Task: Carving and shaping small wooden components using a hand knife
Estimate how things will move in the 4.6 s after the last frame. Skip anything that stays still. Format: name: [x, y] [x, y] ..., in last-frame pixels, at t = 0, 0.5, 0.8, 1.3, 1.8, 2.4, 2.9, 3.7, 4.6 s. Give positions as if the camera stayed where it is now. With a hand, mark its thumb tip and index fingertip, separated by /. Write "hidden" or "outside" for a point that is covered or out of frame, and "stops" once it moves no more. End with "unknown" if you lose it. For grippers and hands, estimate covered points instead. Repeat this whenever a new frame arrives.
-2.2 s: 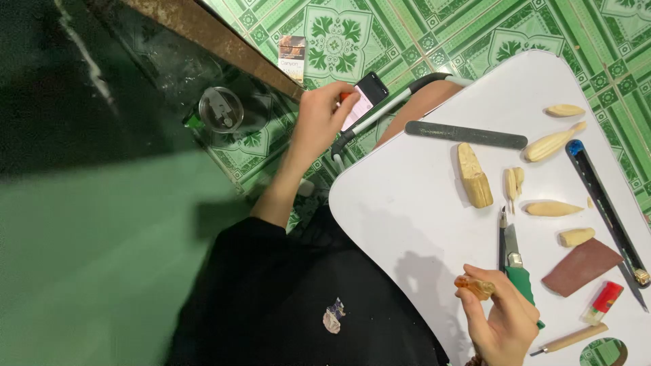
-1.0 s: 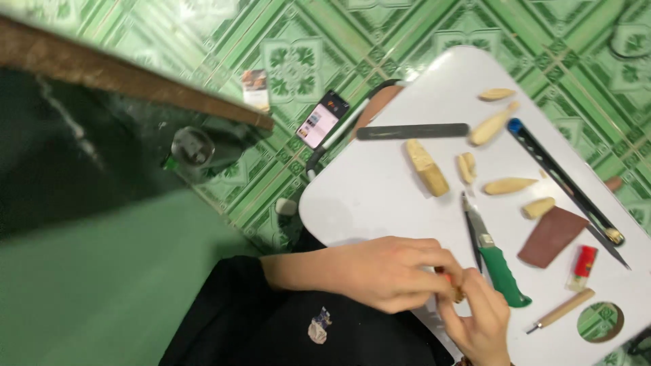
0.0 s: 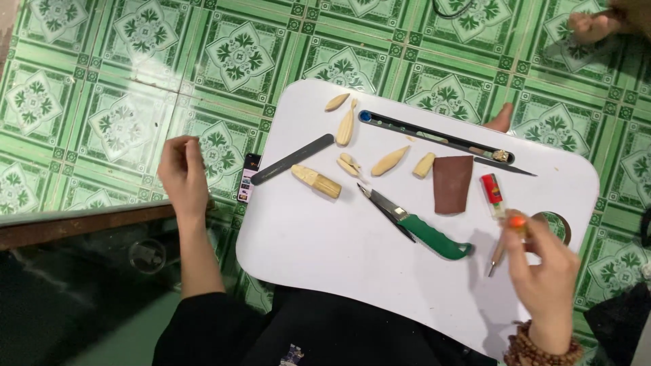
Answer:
small amber oil bottle: [520, 230] [553, 178] stops
orange bottle cap: [516, 221] [536, 179] [531, 178] stops
black smartphone: [249, 178] [256, 170] [258, 169] [258, 167] [212, 142] [417, 185] [453, 173] [486, 196] [475, 194]
left hand: [192, 143]/[199, 143] [271, 175]/[235, 159] [275, 176]/[243, 159] [272, 179]/[244, 164] [237, 139]/[182, 113] [435, 215]/[388, 142] [490, 218]/[426, 108] [431, 182]/[463, 131] [435, 165]/[479, 108]
right hand: [511, 232]/[510, 215] [553, 183]/[564, 166] [546, 188]/[576, 163] [548, 191]/[581, 163] [510, 189]/[529, 159] [397, 248]/[422, 239] [429, 229]/[435, 206] [490, 251]/[498, 175] [475, 243]/[477, 176]

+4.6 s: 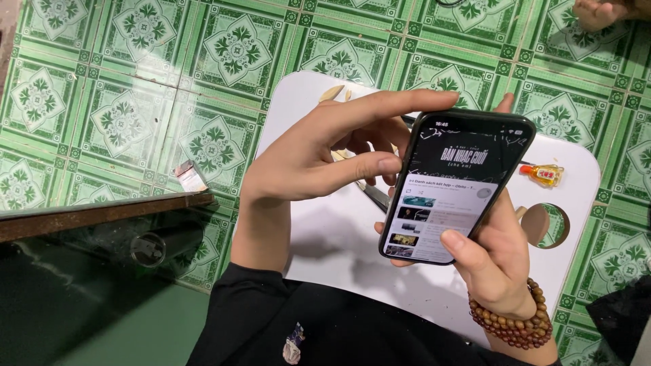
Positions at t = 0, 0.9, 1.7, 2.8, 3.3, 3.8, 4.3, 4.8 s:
black smartphone: [453, 187] [461, 191] [449, 189] [422, 197] [502, 185] [517, 191] [514, 199] [516, 202]
left hand: [404, 157]/[449, 100] [413, 164]/[452, 105] [430, 163]/[435, 115] [426, 165]/[410, 117] [445, 188]/[473, 91] [462, 253]/[470, 123] [456, 256]/[468, 134] [453, 256]/[469, 139]
right hand: [453, 236]/[459, 169] [437, 250]/[452, 168] [434, 252]/[454, 165] [412, 254]/[437, 172] [478, 253]/[528, 164] [507, 252]/[530, 162] [479, 266]/[533, 170] [502, 264]/[531, 169]

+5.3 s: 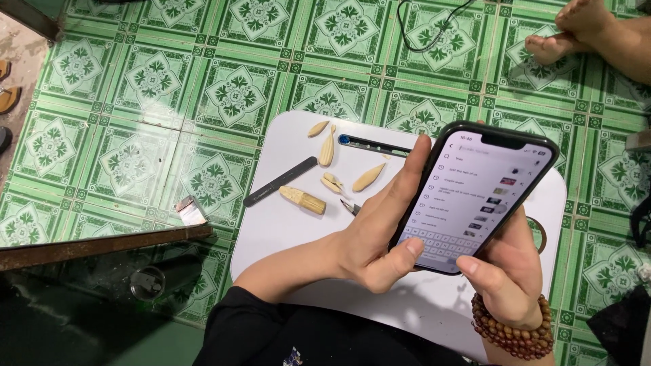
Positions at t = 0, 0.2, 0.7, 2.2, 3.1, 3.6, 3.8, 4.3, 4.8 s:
black smartphone: [471, 198] [472, 197] [475, 198] [463, 205] [455, 210] [454, 210] [452, 211] [455, 213] [459, 209]
left hand: [419, 243]/[420, 146] [421, 242]/[419, 145] [429, 241]/[422, 145] [419, 244]/[421, 170] [403, 206]/[414, 135] [385, 215]/[415, 179] [389, 223]/[428, 191] [389, 230]/[429, 196] [393, 238]/[435, 192]
right hand: [470, 259]/[491, 177] [467, 259]/[491, 180] [465, 243]/[489, 175] [456, 269]/[481, 182] [457, 268]/[467, 188] [456, 270]/[462, 192] [455, 272]/[463, 192] [461, 269]/[458, 195] [471, 254]/[469, 186]

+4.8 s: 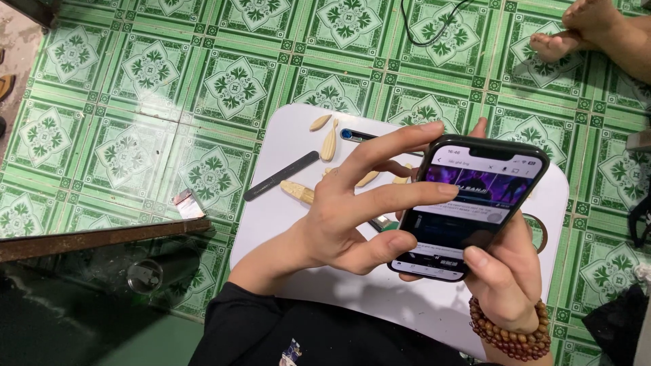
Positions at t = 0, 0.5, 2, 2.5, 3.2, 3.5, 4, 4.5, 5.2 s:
left hand: [402, 236]/[446, 190] [408, 235]/[450, 188] [409, 235]/[445, 179] [402, 234]/[444, 186] [402, 234]/[442, 183] [403, 238]/[440, 179] [397, 241]/[428, 240] [395, 236]/[441, 182] [397, 236]/[439, 177]
right hand: [477, 252]/[475, 184] [488, 253]/[491, 176] [480, 257]/[483, 190] [480, 257]/[484, 183] [460, 263]/[474, 192] [458, 264]/[474, 195] [463, 261]/[483, 187] [462, 265]/[479, 184] [461, 263]/[481, 181]

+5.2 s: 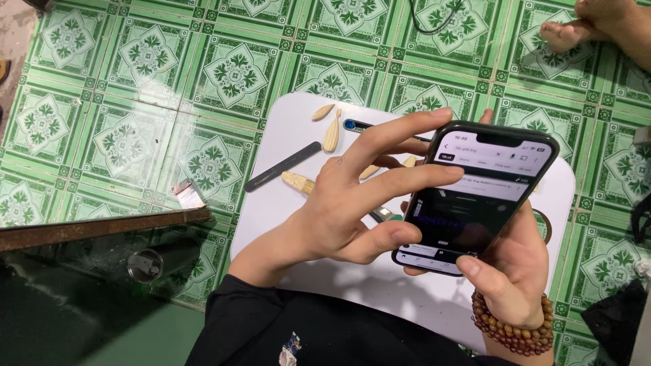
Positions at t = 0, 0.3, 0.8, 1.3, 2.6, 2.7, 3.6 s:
black smartphone: [473, 198] [472, 197] [474, 198] [475, 197] [456, 218] [456, 217] [464, 222]
left hand: [407, 231]/[451, 169] [403, 232]/[451, 160] [402, 229]/[451, 158] [405, 227]/[450, 157] [404, 171]/[422, 204] [406, 175]/[425, 220] [417, 206]/[460, 211]
right hand: [468, 259]/[490, 174] [469, 258]/[492, 171] [483, 245]/[494, 169] [484, 247]/[494, 170] [461, 275]/[454, 208] [464, 275]/[455, 209] [459, 275]/[445, 221]

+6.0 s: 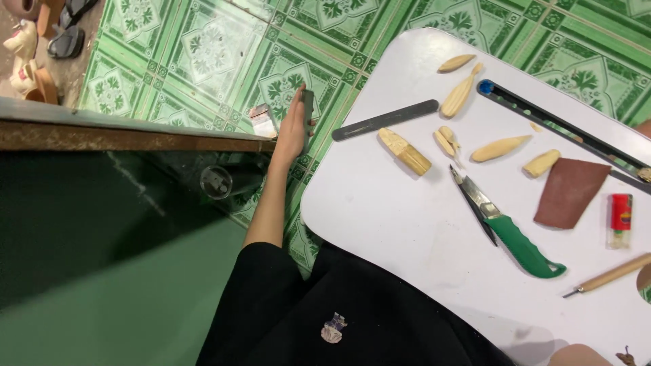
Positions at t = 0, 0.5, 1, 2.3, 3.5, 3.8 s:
black smartphone: [306, 110] [316, 125] [309, 127] [314, 144] stops
green-handled knife: [505, 228] [505, 228] [505, 228] outside outside outside
large tapered wood block: [405, 153] [405, 153] [405, 153] [411, 163] outside outside
left hand: [300, 104]/[302, 86] [315, 135]/[314, 110] [315, 135]/[312, 110] [414, 173]/[425, 153] outside outside

